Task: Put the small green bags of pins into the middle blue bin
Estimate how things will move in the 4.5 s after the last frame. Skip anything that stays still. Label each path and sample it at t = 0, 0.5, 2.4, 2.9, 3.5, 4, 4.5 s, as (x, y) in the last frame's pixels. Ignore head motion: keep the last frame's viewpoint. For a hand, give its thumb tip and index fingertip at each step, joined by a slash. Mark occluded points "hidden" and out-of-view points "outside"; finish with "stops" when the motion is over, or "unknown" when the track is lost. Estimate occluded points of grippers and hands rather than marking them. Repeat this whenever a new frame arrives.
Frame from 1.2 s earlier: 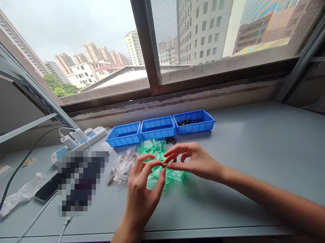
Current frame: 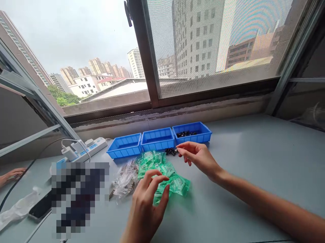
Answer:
right hand: (175, 150)/(174, 150) (182, 147)/(177, 141) (180, 157)/(175, 157) (181, 157)/(175, 158) (184, 157)/(179, 156) (182, 158)/(180, 160) (179, 149)/(181, 151)

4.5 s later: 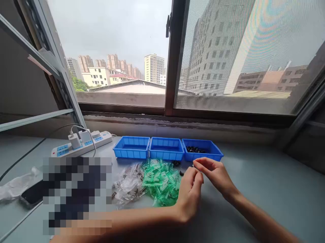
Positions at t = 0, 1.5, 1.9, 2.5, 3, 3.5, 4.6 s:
small black knob: (193, 165) (190, 164) (190, 163) (205, 149) hidden hidden hidden
small black knob: (181, 173) (181, 173) (181, 173) (181, 173) (181, 173) (194, 167) (196, 167)
left hand: (201, 171)/(200, 184) (194, 159)/(192, 166) (193, 159)/(192, 167) (217, 187)/(218, 210) (223, 197)/(221, 218) (204, 177)/(206, 191) (197, 166)/(202, 176)
right hand: (192, 163)/(191, 165) (188, 172)/(188, 164) (191, 163)/(185, 165) (204, 151)/(201, 148) (193, 180)/(192, 178) (195, 166)/(192, 172) (196, 165)/(190, 159)

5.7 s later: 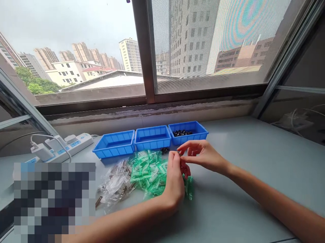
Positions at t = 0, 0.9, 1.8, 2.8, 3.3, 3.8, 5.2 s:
small black knob: (179, 154) (188, 136) hidden hidden hidden hidden hidden
left hand: (178, 149)/(182, 160) (192, 159)/(190, 169) (193, 170)/(192, 175) (195, 168)/(192, 174) (192, 170)/(190, 173) (190, 168)/(188, 173) (194, 169)/(193, 179)
right hand: (177, 159)/(176, 154) (187, 135)/(185, 138) (179, 151)/(173, 148) (175, 153)/(174, 154) (176, 156)/(170, 157) (177, 156)/(171, 159) (173, 153)/(173, 155)

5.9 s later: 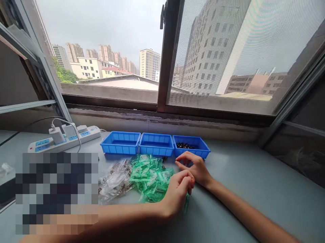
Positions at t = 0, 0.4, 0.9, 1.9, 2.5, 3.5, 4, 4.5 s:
small black knob: hidden hidden (184, 159) (183, 168) (179, 164) (181, 164) (194, 149) hidden
left hand: (192, 180)/(189, 189) (192, 180)/(190, 189) (189, 181)/(190, 190) (180, 162)/(187, 177) (184, 159)/(186, 167) (187, 161)/(185, 175) (210, 206)/(207, 213) outside
right hand: (176, 161)/(176, 163) (177, 162)/(176, 163) (184, 158)/(185, 158) (183, 169)/(182, 163) (181, 164)/(179, 159) (182, 164)/(179, 163) (193, 149)/(194, 150) (170, 178)/(162, 172)

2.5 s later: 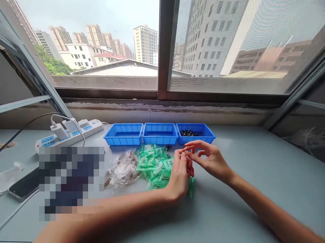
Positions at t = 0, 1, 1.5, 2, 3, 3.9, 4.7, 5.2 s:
small black knob: (184, 152) (186, 152) (198, 136) hidden hidden hidden hidden hidden
left hand: (189, 148)/(190, 155) (192, 149)/(190, 162) (216, 190)/(213, 195) (228, 221)/(222, 222) (215, 186)/(212, 193) (190, 148)/(189, 161) (187, 148)/(188, 156) (188, 148)/(186, 158)
right hand: (186, 152)/(183, 147) (187, 152)/(183, 151) (197, 136)/(198, 136) (175, 165)/(167, 159) (188, 153)/(183, 151) (185, 151)/(182, 142) (184, 151)/(183, 151) (186, 154)/(182, 151)

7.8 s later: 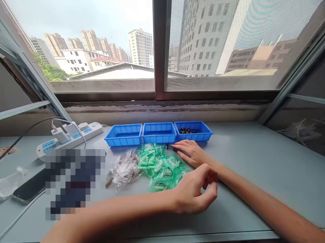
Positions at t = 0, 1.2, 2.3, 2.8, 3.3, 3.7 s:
small black knob: hidden hidden (186, 147) (187, 149) (196, 133) (191, 127)
left hand: (217, 188)/(213, 185) (188, 148)/(185, 157) (190, 146)/(187, 157) (190, 147)/(186, 158) (199, 155)/(194, 163) (199, 158)/(194, 163)
right hand: (177, 152)/(170, 147) (187, 140)/(184, 135) (184, 145)/(182, 141) (186, 151)/(182, 146) (195, 132)/(194, 136) (194, 134)/(191, 125)

